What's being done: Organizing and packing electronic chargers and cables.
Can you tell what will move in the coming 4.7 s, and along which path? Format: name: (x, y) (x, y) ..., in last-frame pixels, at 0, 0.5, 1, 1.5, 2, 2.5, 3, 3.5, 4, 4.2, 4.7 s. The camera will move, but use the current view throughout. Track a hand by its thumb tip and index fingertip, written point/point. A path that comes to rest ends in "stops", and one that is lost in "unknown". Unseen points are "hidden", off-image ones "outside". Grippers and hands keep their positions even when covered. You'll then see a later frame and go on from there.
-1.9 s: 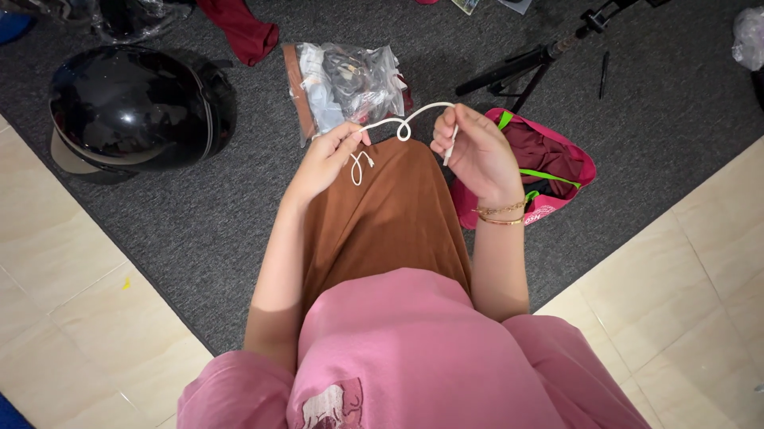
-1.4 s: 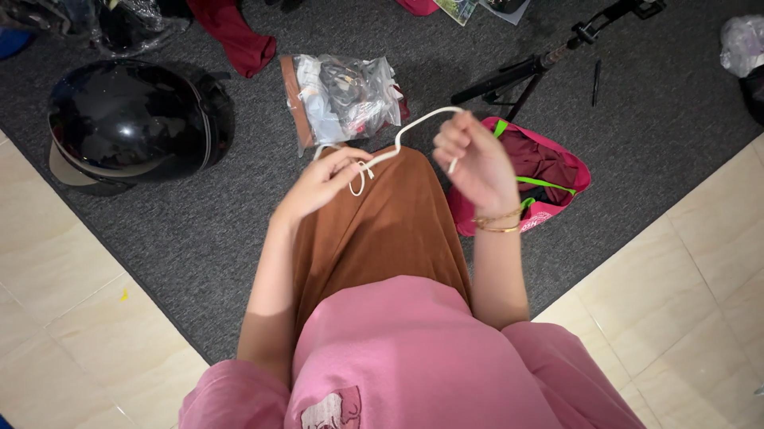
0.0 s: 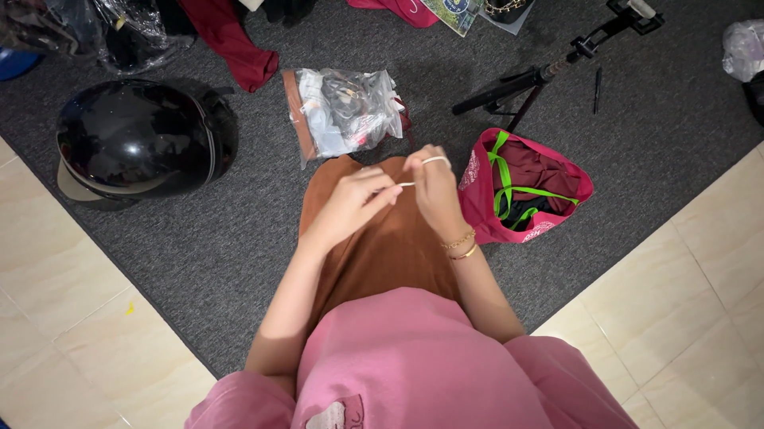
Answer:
long white charging cable: (408, 182) (396, 184) (421, 188) (395, 196) (409, 165) (422, 163) (397, 189) (459, 158) (402, 174) (394, 206) (391, 201)
left hand: (397, 193)/(389, 198) (389, 174)/(383, 192) (402, 199)/(394, 210) (388, 172)/(374, 182) (390, 182)/(383, 198) (397, 203)/(377, 208) (387, 179)/(380, 193) (398, 194)/(394, 208) (388, 188)/(379, 186) (387, 188)/(370, 181) (381, 180)/(384, 195)
right hand: (415, 158)/(412, 170) (411, 190)/(424, 216) (490, 139)/(467, 155) (399, 176)/(399, 218) (467, 146)/(465, 169) (402, 170)/(398, 176) (416, 183)/(425, 215) (458, 150)/(446, 164) (395, 183)/(392, 192) (385, 205)/(391, 226) (383, 196)/(382, 218)

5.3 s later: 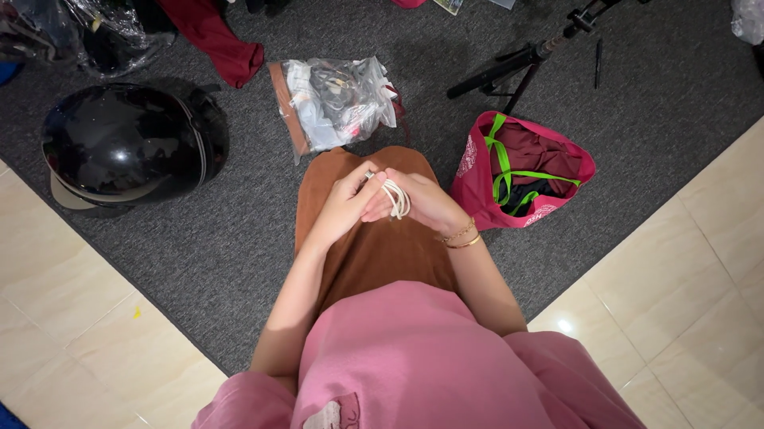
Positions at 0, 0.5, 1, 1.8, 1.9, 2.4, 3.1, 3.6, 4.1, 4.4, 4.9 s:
long white charging cable: (395, 198) (389, 196) (374, 190) (374, 172) (370, 172) (375, 175) (381, 185) (383, 179) (382, 190) (381, 188) (376, 180)
left hand: (381, 175)/(383, 183) (380, 172)/(382, 180) (363, 164)/(370, 177) (349, 159)/(359, 170) (345, 156)/(355, 169) (354, 161)/(361, 174) (368, 169)/(376, 181) (366, 165)/(372, 179) (363, 176)/(370, 189) (360, 170)/(366, 186) (357, 163)/(364, 177)
right hand: (392, 171)/(375, 196) (396, 162)/(387, 185) (381, 186)/(380, 181) (388, 179)/(378, 175) (389, 179)/(380, 174) (396, 169)/(395, 166) (380, 184)/(384, 159) (400, 160)/(394, 156) (396, 174)/(386, 167) (389, 192)/(379, 187) (395, 166)/(379, 170)

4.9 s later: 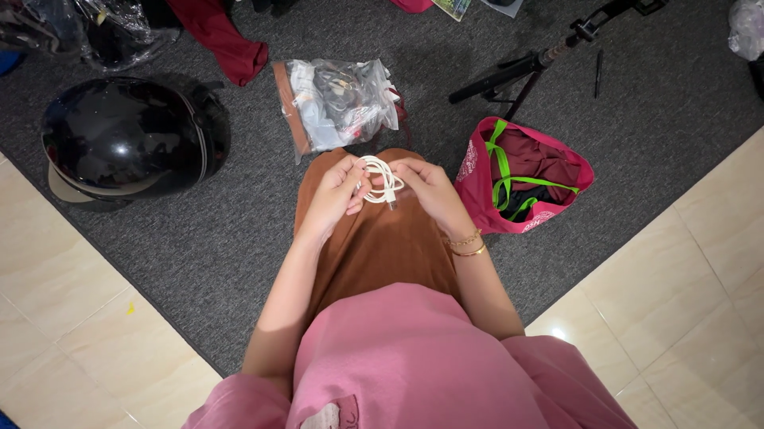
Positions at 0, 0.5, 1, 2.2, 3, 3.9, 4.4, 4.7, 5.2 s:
long white charging cable: (380, 180) (387, 183) (390, 180) (414, 128) (410, 87) stops
clear plastic zip pouch: (335, 104) (335, 104) (335, 104) (335, 104) (331, 93) (312, 97) (320, 86) (322, 97) (321, 87)
left hand: (361, 163)/(368, 177) (374, 173)/(380, 175) (375, 168)/(380, 181) (364, 132)/(364, 131) (350, 100)/(329, 75) (333, 116)/(318, 74) (384, 85)/(367, 66) (365, 97)/(361, 91) (351, 91)/(350, 93)
right hand: (399, 167)/(383, 171) (381, 182)/(387, 164) (409, 152)/(406, 149) (425, 121)/(420, 121) (414, 82)/(426, 75) (351, 86)/(353, 95) (382, 87)/(379, 91) (391, 102)/(388, 109) (385, 93)/(395, 79)

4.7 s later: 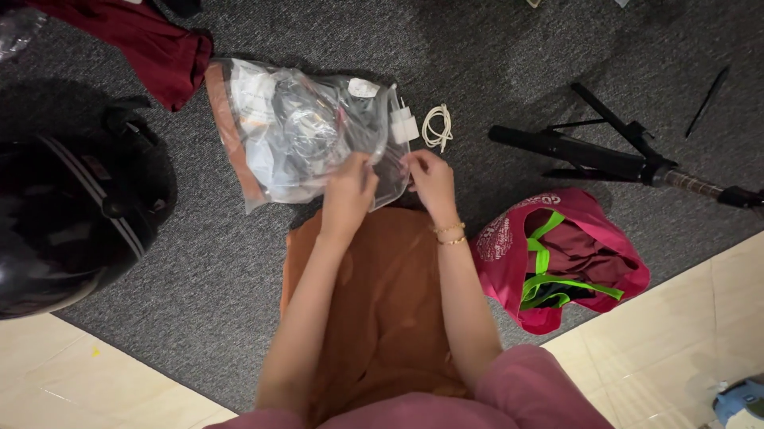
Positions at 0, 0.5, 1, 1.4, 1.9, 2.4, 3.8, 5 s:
long white charging cable: (437, 126) (437, 126) (437, 126) (437, 126) (437, 126) (437, 126) (413, 127) (307, 143)
white charger plug: (403, 125) (402, 125) (386, 145) (355, 161) (317, 157) (304, 164) hidden hidden
left hand: (372, 171)/(367, 160) (352, 166)/(350, 163) (339, 156)/(329, 161) (306, 160)/(290, 140) (276, 151)/(271, 138) (287, 153)/(279, 147) (293, 158)/(305, 157) (306, 162)/(302, 137)
right hand: (409, 156)/(403, 159) (401, 137)/(419, 120) (389, 153)/(406, 140) (350, 169)/(368, 158) (310, 168)/(329, 161) (307, 177)/(304, 161) (424, 138)/(431, 132) (357, 152)/(353, 142)

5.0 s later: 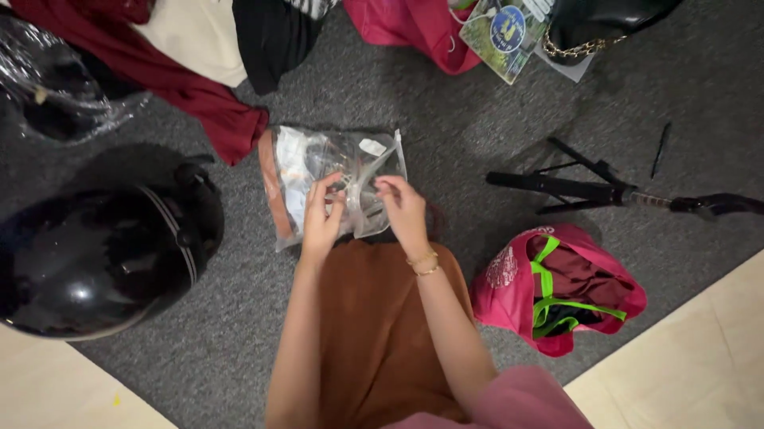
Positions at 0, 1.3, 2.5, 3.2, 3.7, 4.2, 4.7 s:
knotted white USB cable: hidden (443, 15) (433, 67) (425, 110) (413, 210) (365, 298) (334, 315)
left hand: (343, 194)/(339, 175) (412, 62)/(388, 37) (404, 73)/(381, 46) (417, 120)/(424, 119) (402, 215)/(411, 211) (349, 300)/(370, 296) (330, 319)/(338, 304)
right hand: (382, 186)/(379, 179) (447, 41)/(461, 11) (441, 96)/(443, 95) (436, 145)/(436, 141) (425, 245)/(427, 239) (389, 331)/(388, 314) (380, 328)/(378, 311)

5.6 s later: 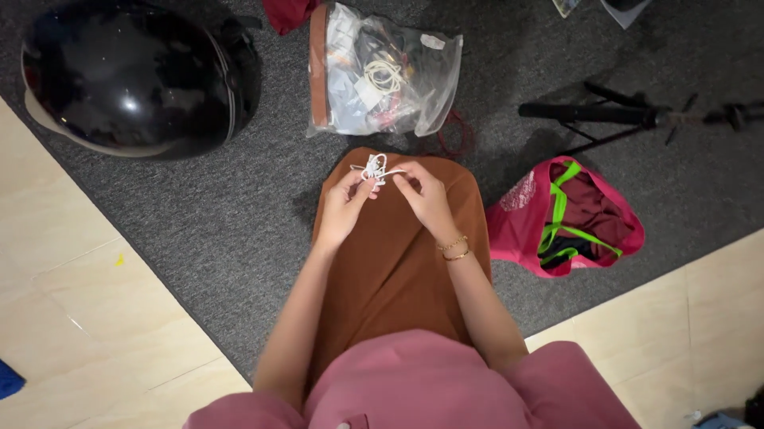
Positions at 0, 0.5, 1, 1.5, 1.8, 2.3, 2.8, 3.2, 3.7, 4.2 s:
knotted white USB cable: (374, 170) (342, 128) (340, 120) (340, 118) (341, 117) (345, 117) (367, 134) (379, 168) (367, 193) (349, 209)
short white adapter cable: hidden hidden hidden hidden hidden hidden (387, 124) (407, 168) (413, 204) (471, 190)
left hand: (371, 181)/(377, 179) (340, 134)/(345, 138) (340, 128)/(344, 130) (340, 126)/(345, 128) (342, 124)/(347, 127) (346, 125)/(352, 126) (365, 136)/(378, 138) (373, 168)/(390, 165) (357, 190)/(377, 191) (343, 209)/(361, 204)
right hand: (395, 179)/(394, 172) (386, 87)/(386, 77) (365, 77)/(376, 64) (369, 76)/(379, 68) (370, 73)/(376, 68) (401, 69)/(396, 64) (413, 121)/(410, 109) (423, 168)/(420, 166) (442, 203)/(436, 200) (488, 201)/(483, 198)

